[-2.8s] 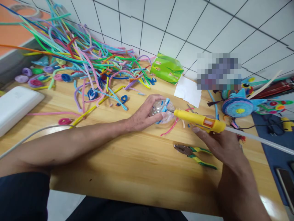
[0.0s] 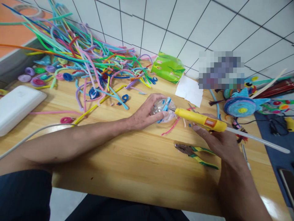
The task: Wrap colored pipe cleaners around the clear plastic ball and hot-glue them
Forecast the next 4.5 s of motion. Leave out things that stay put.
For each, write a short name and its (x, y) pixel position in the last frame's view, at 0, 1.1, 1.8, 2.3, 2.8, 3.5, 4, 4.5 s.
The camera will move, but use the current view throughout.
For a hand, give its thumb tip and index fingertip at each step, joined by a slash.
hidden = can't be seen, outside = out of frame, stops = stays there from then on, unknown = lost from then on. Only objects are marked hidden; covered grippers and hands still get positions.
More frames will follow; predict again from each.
right hand: (190, 126)/(190, 123) (192, 126)/(193, 128) (192, 127)/(190, 125) (192, 127)/(191, 125) (191, 126)/(193, 128) stops

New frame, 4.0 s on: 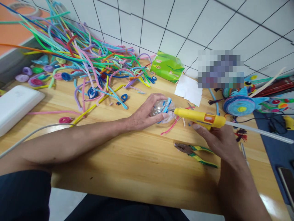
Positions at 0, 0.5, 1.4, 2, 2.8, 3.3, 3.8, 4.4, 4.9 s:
yellow hot glue gun: (201, 117) (202, 117) (202, 117) (216, 113) (215, 107) stops
small metal scissors: hidden hidden hidden hidden (196, 115) (196, 115) (195, 114) (177, 113) (179, 111)
left hand: (166, 118)/(168, 100) (166, 118)/(168, 100) (165, 117)/(168, 100) (165, 117)/(168, 100) (164, 116)/(166, 100) (165, 115)/(166, 99) (168, 113)/(168, 99) (165, 111)/(166, 96) (165, 114)/(167, 97)
right hand: (190, 123)/(193, 127) (191, 123)/(192, 127) (191, 123)/(189, 121) (200, 120)/(198, 119) unknown

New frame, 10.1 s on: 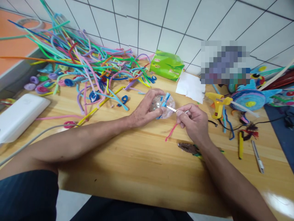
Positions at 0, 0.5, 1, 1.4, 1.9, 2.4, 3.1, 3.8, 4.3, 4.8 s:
small metal scissors: (177, 111) (178, 111) (177, 111) (178, 111) (200, 111) (203, 135) (204, 136) stops
left hand: (165, 110)/(166, 96) (165, 111)/(166, 95) (165, 111)/(166, 96) (165, 111)/(167, 96) (164, 111)/(166, 96) (164, 111)/(166, 95) (165, 111)/(167, 96) (168, 113)/(169, 99) (170, 113)/(171, 99) (173, 112)/(173, 93)
right hand: (176, 112)/(177, 113) (174, 112)/(177, 114) (174, 112)/(176, 114) (174, 111)/(177, 114) (195, 109)/(200, 113) (201, 131)/(202, 132) (166, 125)/(168, 117) (162, 118)/(174, 105) (173, 95)/(172, 91) unknown

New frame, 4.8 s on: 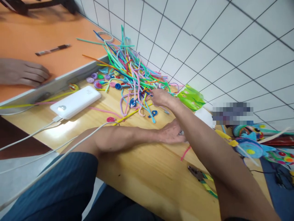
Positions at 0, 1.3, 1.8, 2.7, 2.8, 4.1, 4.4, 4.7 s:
pink pipe cleaner: hidden (236, 91) (215, 117) (227, 118) (227, 119) (254, 104) (229, 110) (225, 112)
left hand: (194, 139)/(196, 124) (187, 137)/(191, 126) stops

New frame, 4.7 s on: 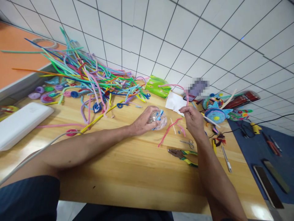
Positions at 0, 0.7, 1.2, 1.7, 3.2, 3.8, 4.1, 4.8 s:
pink pipe cleaner: (184, 90) (169, 108) (180, 108) (171, 102) (165, 103) (174, 108) stops
left hand: (158, 124)/(160, 111) (159, 126)/(162, 114) stops
right hand: (185, 112)/(180, 113) (166, 103)/(163, 100) (151, 106)/(154, 108) (171, 102)/(167, 101) (166, 106)/(166, 105) (162, 117)/(165, 116) stops

